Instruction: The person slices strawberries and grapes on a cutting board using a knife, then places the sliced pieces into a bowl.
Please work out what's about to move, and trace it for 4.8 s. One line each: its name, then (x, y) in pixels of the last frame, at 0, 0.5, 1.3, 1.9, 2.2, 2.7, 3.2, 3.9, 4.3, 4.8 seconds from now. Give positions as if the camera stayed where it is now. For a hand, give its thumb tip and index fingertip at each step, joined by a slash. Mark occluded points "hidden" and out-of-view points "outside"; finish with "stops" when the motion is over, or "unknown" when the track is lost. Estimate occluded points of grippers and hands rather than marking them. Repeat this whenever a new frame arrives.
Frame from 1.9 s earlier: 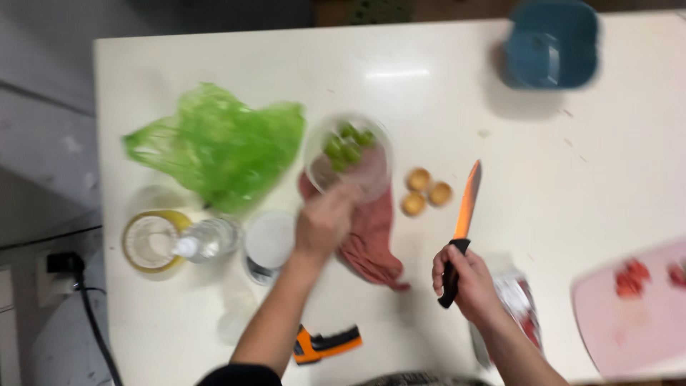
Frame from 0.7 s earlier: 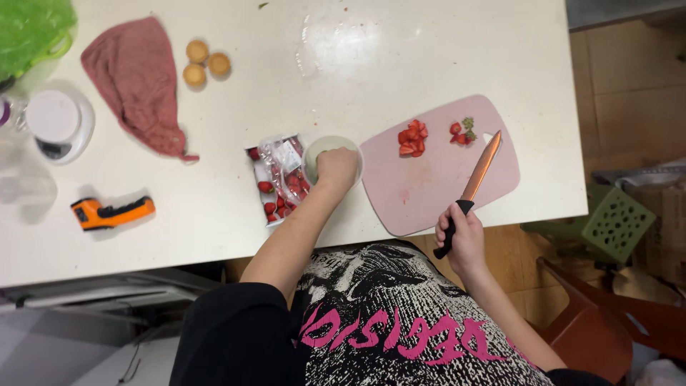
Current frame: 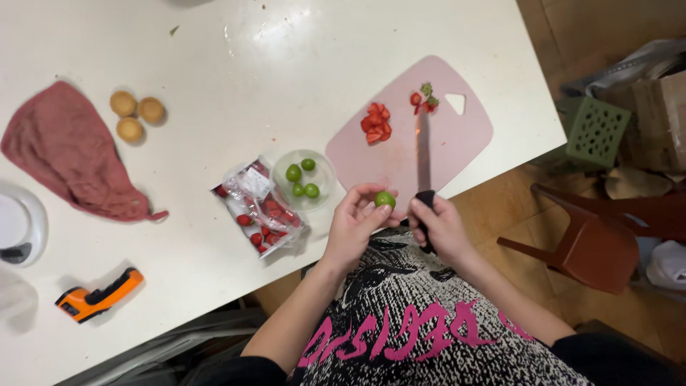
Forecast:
kitchen knife with black handle: (424, 180) (417, 181) (408, 180) (413, 182) (431, 187) (424, 192) (445, 165) (409, 181) stops
green grape: (384, 200) (392, 172) (397, 170) (394, 168) (394, 167) stops
small grape tip: hidden hidden hidden hidden (404, 162) (402, 165) (426, 131) stops
left hand: (383, 209)/(381, 192) (398, 178)/(390, 165) (404, 177)/(392, 166) (401, 174)/(388, 163) (401, 173)/(389, 162) (398, 175)/(387, 163) (390, 173)/(378, 159) (394, 174)/(385, 166) stops
right hand: (415, 203)/(415, 215) (427, 195)/(418, 202) (426, 194)/(417, 185) (431, 196)/(422, 192) (449, 199)/(441, 191) (442, 204)/(430, 202) (457, 180)/(450, 173) (424, 194)/(417, 185) stops

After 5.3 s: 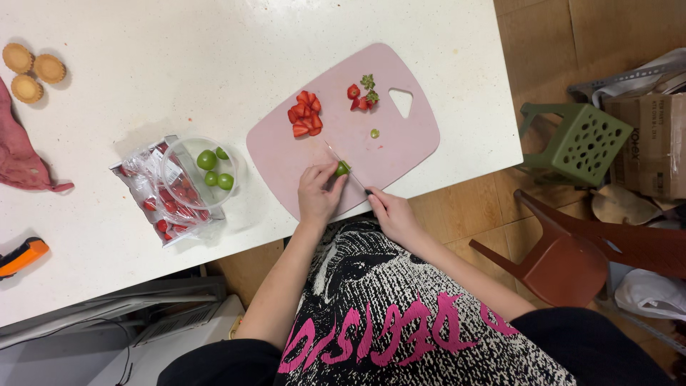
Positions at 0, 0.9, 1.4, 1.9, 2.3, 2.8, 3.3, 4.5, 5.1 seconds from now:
kitchen knife with black handle: (359, 182) (377, 194) (371, 195) (381, 191) (366, 191) (362, 191) (356, 182) (362, 188) (359, 188)
right hand: (371, 198)/(366, 188) (391, 211)/(385, 204) (384, 210)/(378, 205) (391, 207)/(384, 200) (376, 206)/(371, 194) (373, 205)/(369, 194) (367, 197)/(364, 188) (373, 203)/(369, 194) (371, 203)/(367, 193)

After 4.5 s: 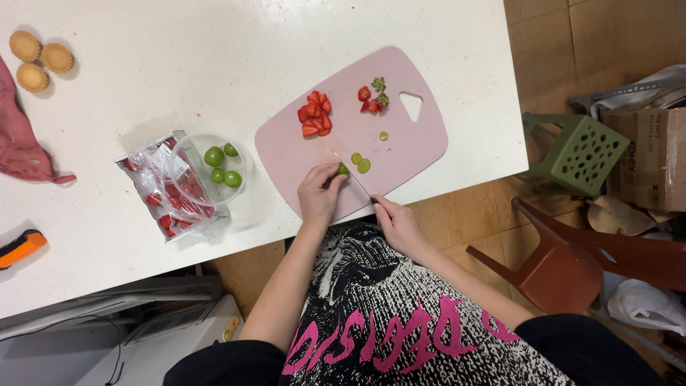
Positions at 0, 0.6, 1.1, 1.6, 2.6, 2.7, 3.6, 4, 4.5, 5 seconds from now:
kitchen knife with black handle: (366, 192) (363, 191) (363, 192) (382, 207) (364, 195) (364, 195) (361, 192) (360, 191) (354, 185) (374, 205)
right hand: (376, 206)/(372, 197) (375, 206)/(371, 197) (372, 206)/(368, 197) (395, 224)/(389, 213) (375, 211)/(370, 199) (374, 211)/(369, 200) (371, 208)/(366, 196) (372, 207)/(368, 196) (365, 202)/(361, 191) (385, 221)/(382, 207)

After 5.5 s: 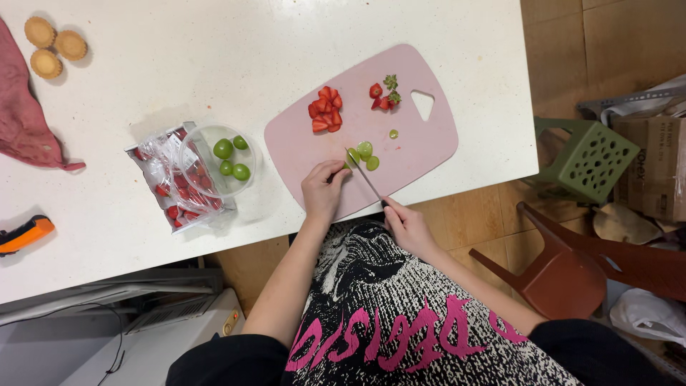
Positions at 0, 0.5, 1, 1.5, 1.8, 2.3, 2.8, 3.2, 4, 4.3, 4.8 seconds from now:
kitchen knife with black handle: (376, 193) (381, 196) (380, 197) (367, 194) (368, 195) (405, 183) (415, 172) (413, 170) (364, 195) (355, 203) (352, 205)
green grape: (346, 162) (343, 167) (342, 170) (344, 170) (345, 169) (344, 169) hidden hidden (322, 175) (322, 174) (329, 175)
left hand: (346, 171)/(342, 164) (348, 171)/(342, 163) (346, 175)/(339, 167) (343, 175)/(339, 169) (343, 176)/(340, 169) (341, 175)/(337, 169) (359, 140)/(357, 133) (361, 160)/(351, 142) (324, 177)/(320, 171) (324, 184)/(318, 172) (327, 183)/(325, 174)
right hand: (387, 210)/(382, 198) (390, 212)/(385, 202) (391, 211)/(385, 202) (379, 209)/(373, 198) (380, 209)/(374, 199) (414, 202)/(403, 197) (426, 193)/(412, 193) (422, 187)/(414, 203) (378, 205)/(371, 217) (364, 214)/(361, 226) (361, 217)/(356, 232)

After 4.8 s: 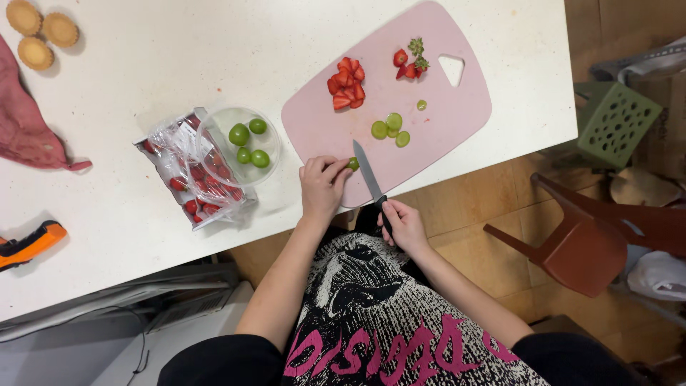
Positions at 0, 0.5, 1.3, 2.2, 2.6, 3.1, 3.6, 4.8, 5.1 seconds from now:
kitchen knife with black handle: (376, 192) (374, 192) (370, 194) (391, 225) (429, 211) (480, 135) (487, 113) (441, 45) (434, 67)
green grape: (353, 163) (353, 166) (357, 167) (339, 158) (332, 155) (422, 72) (415, 59) stops
left hand: (350, 171)/(348, 162) (351, 171)/(349, 165) (354, 170)/(351, 165) (350, 161)/(346, 152) (337, 154)/(330, 150) (406, 88)/(402, 82) (361, 127)/(352, 122) (405, 70)/(397, 61) outside
right hand: (386, 204)/(381, 220) (383, 205)/(376, 217) (379, 208)/(375, 225) (401, 240)/(395, 255) (437, 225)/(428, 242) (491, 150)/(478, 166) (503, 121)/(498, 144) (434, 79)/(446, 70) (426, 92)/(431, 99)

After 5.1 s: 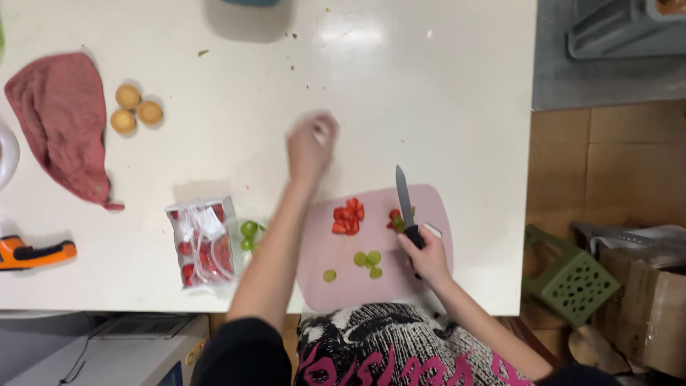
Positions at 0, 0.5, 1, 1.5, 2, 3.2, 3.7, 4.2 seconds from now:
kitchen knife with black handle: (409, 220) (438, 229) (432, 213) (433, 228) stops
teal plastic bowl: (249, 2) (216, 20) (318, 130) stops
bunch of leafy strawberry tops: (400, 216) (400, 216) (400, 216) (391, 219) hidden (314, 138) stops
bunch of red strawberry trimmings: (396, 227) (396, 227) (396, 227) (396, 227) (396, 227) (372, 227) (371, 225) (333, 135)
left hand: (332, 126)/(328, 119) (241, 76)/(242, 80) (386, 232)/(391, 203) (407, 222)/(393, 223) (334, 118)/(318, 113) (361, 235)/(371, 230) (369, 226)/(372, 223) (343, 187)/(327, 158)
right hand: (400, 237)/(403, 241) (440, 244)/(437, 238) (435, 224)/(442, 224) (439, 240)/(445, 236) (440, 245)/(445, 243) (440, 243)/(445, 240) stops

